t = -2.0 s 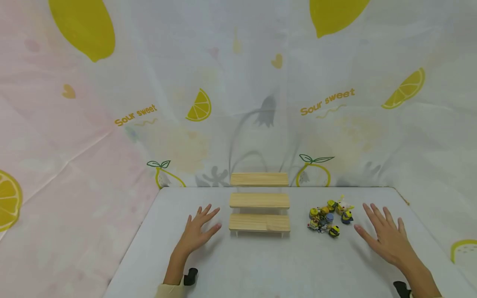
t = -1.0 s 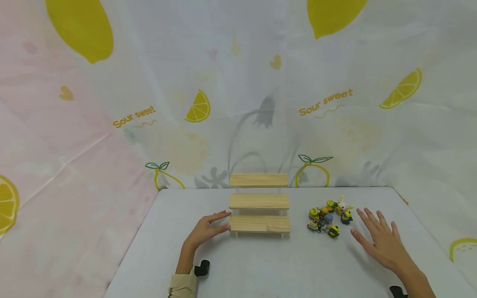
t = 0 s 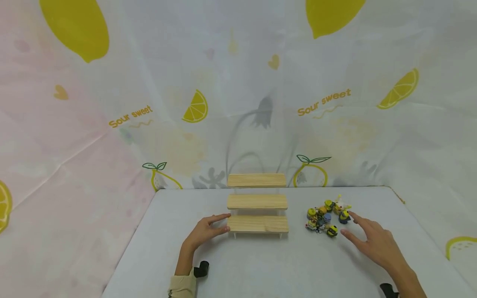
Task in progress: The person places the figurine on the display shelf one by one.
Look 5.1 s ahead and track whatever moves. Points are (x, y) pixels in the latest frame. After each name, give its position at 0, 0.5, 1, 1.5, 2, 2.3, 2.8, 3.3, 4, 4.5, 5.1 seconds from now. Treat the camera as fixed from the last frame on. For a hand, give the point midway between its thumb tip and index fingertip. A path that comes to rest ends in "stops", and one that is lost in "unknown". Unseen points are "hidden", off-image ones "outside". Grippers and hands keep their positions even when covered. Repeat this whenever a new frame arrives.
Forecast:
yellow minion figurine in dark overalls: (332, 231) (332, 231) (332, 231) (333, 229) (337, 228) (336, 223) (322, 216) (308, 213) (273, 213) (254, 213) (239, 213)
right hand: (343, 224) (333, 230) (328, 234) (329, 234) (334, 231) (332, 226) (317, 220) (298, 216) (268, 216) (249, 216) (233, 215)

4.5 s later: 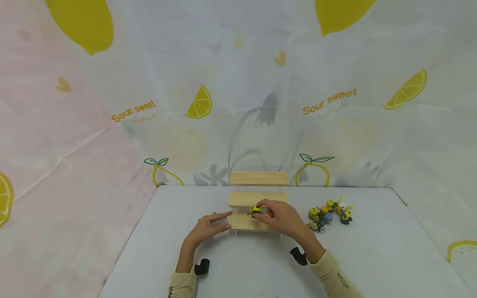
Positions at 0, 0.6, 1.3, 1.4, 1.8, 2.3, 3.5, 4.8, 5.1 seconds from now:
yellow minion figurine in dark overalls: (256, 212) (240, 211) (238, 217) stops
right hand: (251, 214) (235, 213) (233, 219) (232, 219) (232, 221) (236, 219) (271, 216) (308, 212) (311, 214)

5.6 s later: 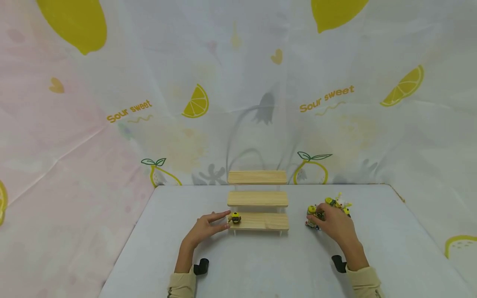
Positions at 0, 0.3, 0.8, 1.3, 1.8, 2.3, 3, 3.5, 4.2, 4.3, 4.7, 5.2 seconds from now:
minion figurine in white outfit: (311, 222) (311, 222) (311, 220) (309, 217) (304, 213) (291, 212) (270, 216) (262, 216) (255, 218) stops
right hand: (309, 217) (308, 219) (309, 218) (308, 214) (300, 210) (289, 208) (267, 211) (257, 210) (249, 214) (249, 214) (250, 214) (255, 213)

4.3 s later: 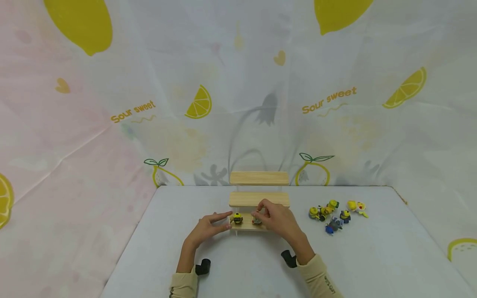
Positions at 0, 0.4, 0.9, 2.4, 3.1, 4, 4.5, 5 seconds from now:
right hand: (251, 215) (252, 215) (257, 213) (303, 214) (310, 214) (312, 211) (313, 216) (313, 218)

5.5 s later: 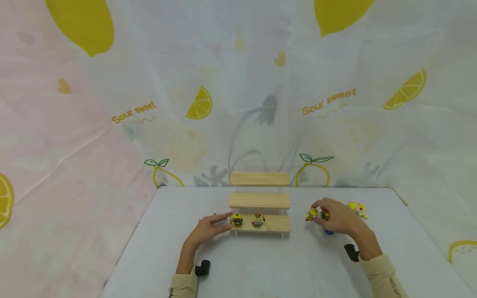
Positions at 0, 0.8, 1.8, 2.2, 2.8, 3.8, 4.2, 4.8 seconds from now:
yellow minion figurine in gray outfit: (312, 214) (293, 214) (282, 218) stops
right hand: (310, 217) (289, 217) (278, 220) (276, 220) (275, 221) (301, 224) (315, 227) (324, 233)

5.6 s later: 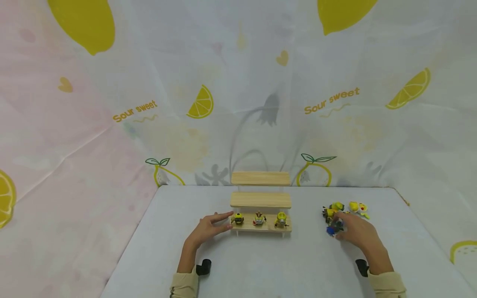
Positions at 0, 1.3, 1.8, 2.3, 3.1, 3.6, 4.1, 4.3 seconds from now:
gray and blue rabbit figurine: (335, 227) (330, 228) (326, 224) (327, 227) (320, 218) (301, 202) (279, 194) (270, 190)
right hand: (332, 232) (332, 233) (329, 228) (328, 225) (318, 214) (298, 198) (276, 188) (267, 185)

